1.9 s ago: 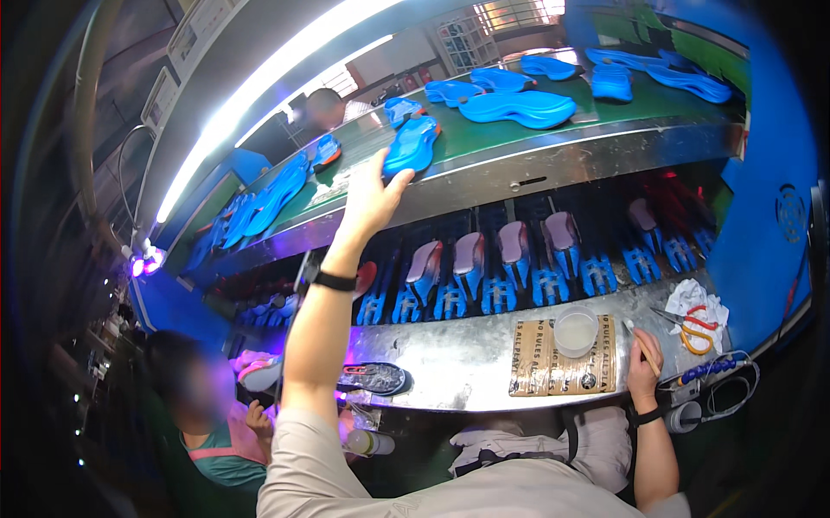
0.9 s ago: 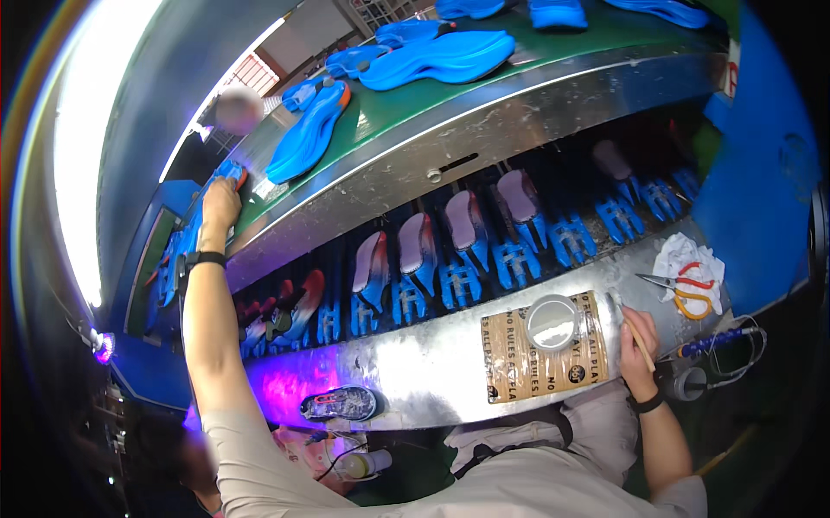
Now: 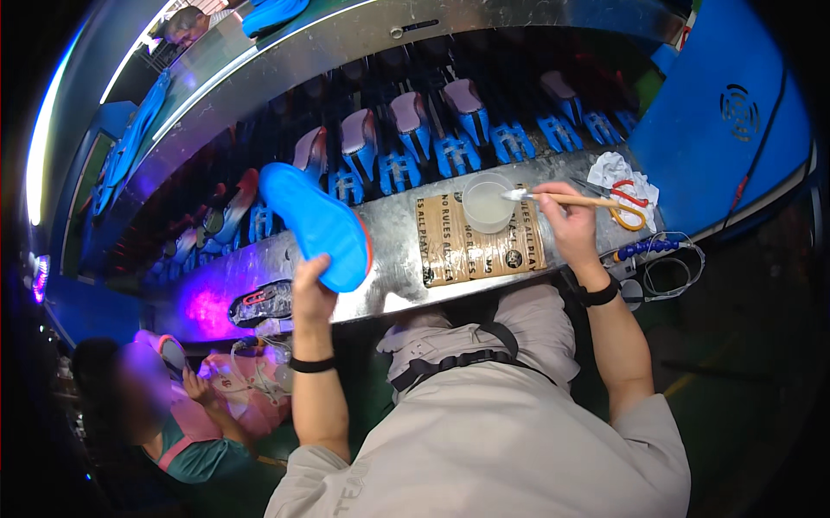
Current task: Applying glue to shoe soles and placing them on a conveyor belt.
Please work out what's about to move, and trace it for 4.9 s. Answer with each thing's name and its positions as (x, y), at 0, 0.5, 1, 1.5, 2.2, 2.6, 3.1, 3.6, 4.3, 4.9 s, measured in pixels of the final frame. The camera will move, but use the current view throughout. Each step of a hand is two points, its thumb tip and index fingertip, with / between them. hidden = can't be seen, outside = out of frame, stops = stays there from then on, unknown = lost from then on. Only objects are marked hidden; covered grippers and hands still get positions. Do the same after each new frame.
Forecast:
wooden-handled glue brush: (560, 198) (536, 193) (480, 245) (470, 268) (478, 313) (506, 279) (588, 226) (579, 230) (576, 229) (514, 195)
blue shoe sole: (318, 227) (359, 264) (381, 270) (388, 274) (359, 269) (347, 264) (361, 238) (228, 18) stops
blue shoe sole: hidden hidden hidden hidden hidden hidden (103, 147) (103, 147) (117, 131) (325, 325)
left hand: (322, 254)/(329, 232) (348, 308)/(377, 268) (393, 339)/(396, 273) (400, 351)/(398, 275) (377, 353)/(371, 274) (367, 354)/(368, 270) (274, 324)/(349, 244) (161, 80)/(148, 78) (111, 160)/(114, 179) (268, 261)/(276, 239)
right hand: (542, 197)/(537, 192) (514, 195)/(513, 192) (456, 253)/(446, 238) (448, 274)/(440, 265) (451, 324)/(444, 319) (483, 289)/(469, 282) (579, 221)/(575, 204) (571, 224)/(568, 212) (566, 223)/(562, 212) (498, 202)/(499, 201)

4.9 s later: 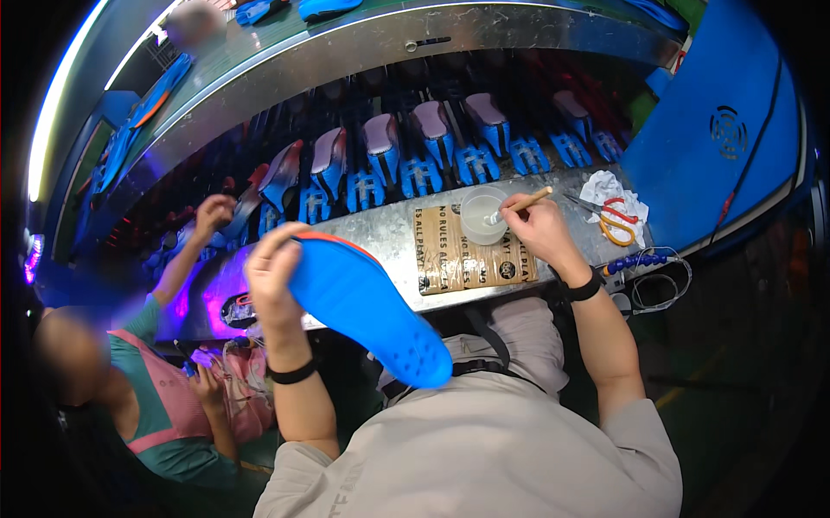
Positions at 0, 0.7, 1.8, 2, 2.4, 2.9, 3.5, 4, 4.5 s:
wooden-handled glue brush: (521, 205) (521, 221) (475, 282) (475, 291) (477, 309) (542, 241) (554, 228) stops
blue shoe sole: (363, 308) (402, 311) (397, 305) (397, 304) (389, 301) (361, 302) (341, 281) (306, 215) (251, 36)
left hand: (291, 250)/(299, 230) (395, 334)/(402, 291) (388, 330)/(395, 284) (389, 330)/(392, 282) (382, 324)/(385, 276) (335, 304)/(373, 275) (310, 291)/(354, 263) (228, 257)/(320, 218) (197, 61)/(206, 56)
right hand: (507, 211)/(508, 210) (497, 222)/(493, 214) (453, 290)/(446, 283) (454, 300)/(447, 293) (455, 319)/(448, 313) (529, 242)/(518, 225) (546, 223)/(544, 212) stops

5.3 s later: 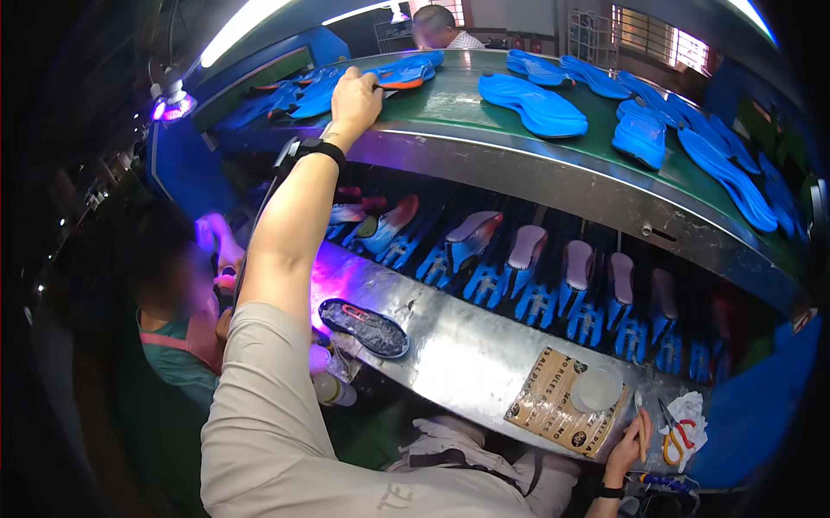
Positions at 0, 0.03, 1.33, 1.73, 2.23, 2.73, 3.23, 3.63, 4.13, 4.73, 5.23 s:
wooden-handled glue brush: (641, 426) (640, 427) (637, 403) (599, 427) (558, 423) (549, 447) (540, 466) (541, 476) (634, 439) (633, 427) (630, 431)
blue shoe sole: (402, 73) (404, 72) (455, 391) (477, 390) (492, 407) (488, 400) (475, 382) (467, 379) (466, 369) (489, 357) (481, 52)
left hand: (380, 89)/(376, 83) (383, 90)/(379, 83) (425, 405)/(472, 395) (459, 440)/(487, 398) (470, 467)/(498, 418) (466, 461)/(495, 409) (458, 447)/(482, 393) (451, 451)/(480, 392) (435, 427)/(479, 385) (418, 385)/(499, 375) (449, 49)/(464, 61)
right hand: (637, 422)/(640, 413) (637, 422)/(640, 413) (619, 398)/(619, 394) (585, 419)/(586, 409) (540, 415)/(542, 404) (531, 438)/(530, 431) (518, 459)/(518, 454) (516, 471)/(514, 464) (627, 434)/(633, 416) (630, 423)/(633, 412) (629, 425)/(632, 414)

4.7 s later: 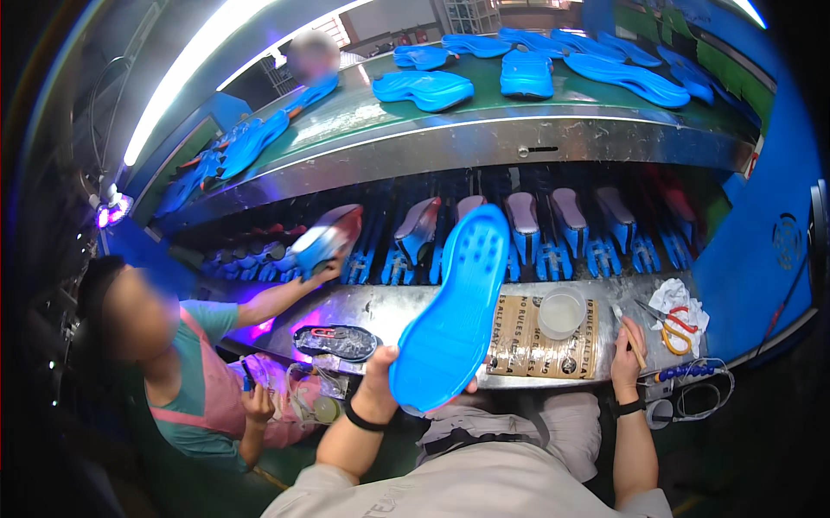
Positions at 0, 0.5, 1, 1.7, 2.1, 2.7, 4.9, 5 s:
wooden-handled glue brush: (629, 335) (628, 339) (628, 345) (630, 335) (615, 318) (606, 322) (535, 395) (535, 394)
blue shoe sole: (453, 311) (368, 67) stops
blue shoe sole: (253, 142) (253, 142) (258, 135) (245, 153) (381, 311) (467, 386) (450, 365) (450, 365)
left hand: (389, 340)/(464, 320) (334, 75)/(352, 81) (242, 172)/(226, 168) (205, 192)/(209, 185) (286, 264)/(307, 257) (450, 402)/(484, 371) (436, 381)/(454, 349) (436, 381)/(454, 350)
right hand: (624, 332)/(623, 322) (624, 335)/(623, 324) (622, 339)/(620, 329) (623, 330)/(622, 321) (595, 315)/(592, 311) (584, 321)/(583, 314) (510, 401)/(503, 395) (510, 402)/(503, 396)

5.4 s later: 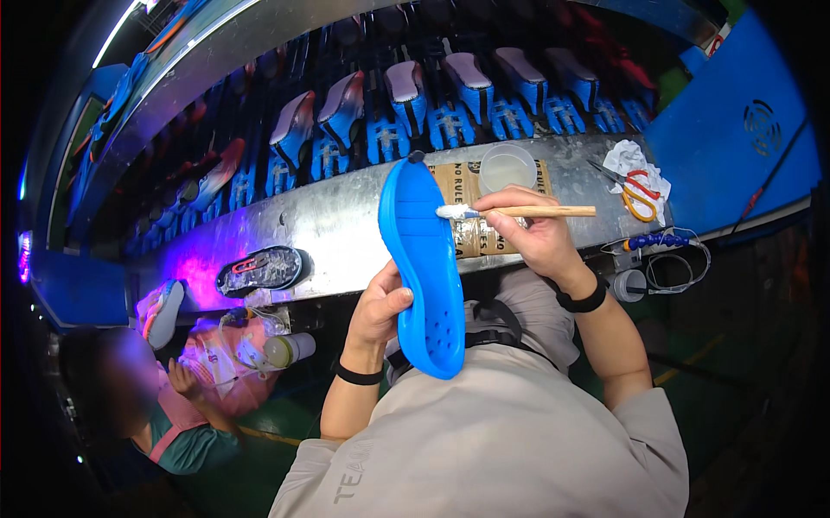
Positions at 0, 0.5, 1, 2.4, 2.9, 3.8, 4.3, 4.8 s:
wooden-handled glue brush: (517, 211) (536, 191) (598, 201) (589, 200) (596, 177) (534, 194) (491, 227) (500, 223)
blue shoe sole: (423, 267) (404, 265) (367, 239) outside stops
blue shoe sole: hidden hidden (106, 86) (127, 93) (155, 141) (404, 278) (409, 278) (411, 278)
left hand: (408, 292)/(422, 249) (372, 265)/(416, 243) (310, 264)/(379, 245) (109, 117)/(111, 128) (115, 241)/(115, 216) (390, 296)/(412, 267) (394, 297)/(413, 262) (397, 299)/(416, 261)
right hand: (491, 220)/(481, 211) (513, 189)/(503, 176) (589, 193)/(585, 183) (581, 195)/(576, 186) (578, 172)/(572, 164) (507, 201)/(502, 192) (469, 232)/(462, 223) (475, 229)/(467, 221)

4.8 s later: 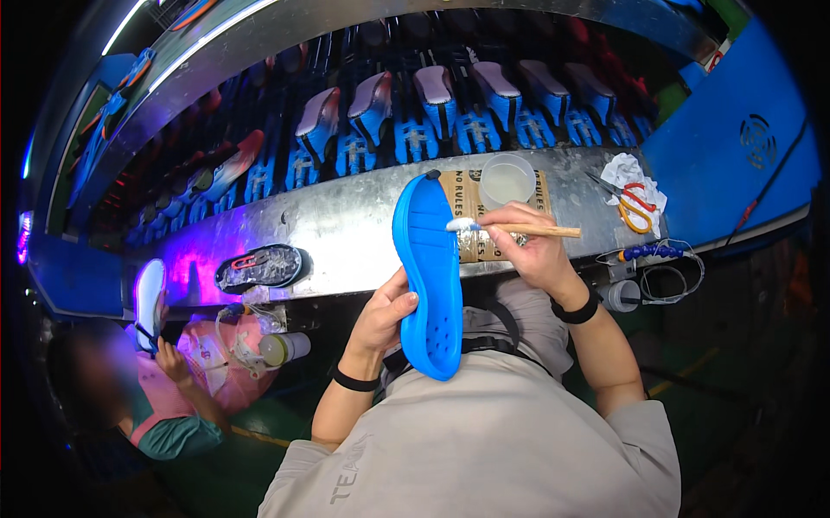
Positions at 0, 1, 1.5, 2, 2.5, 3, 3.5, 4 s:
wooden-handled glue brush: (515, 228) (504, 266) (506, 287) (583, 210) (579, 214) (580, 212) (576, 214) (581, 224)
blue shoe sole: (429, 276) (415, 266) (404, 262) (357, 259) (353, 249) outside (214, 7) outside
blue shoe sole: outside outside outside outside outside outside outside (209, 1)
left hand: (416, 295)/(431, 260) (406, 287)/(417, 248) (394, 278)/(406, 243) (337, 255)/(384, 238) (321, 263)/(367, 243) (157, 40)/(235, 9) (238, 9)/outside (179, 40)/(178, 18)
right hand: (492, 232)/(485, 225) (480, 275)/(474, 269) (479, 296)/(471, 291) (570, 208)/(559, 189) (573, 204)/(571, 193) (572, 202)/(570, 191) (570, 207)/(568, 197) (573, 216)/(570, 204)

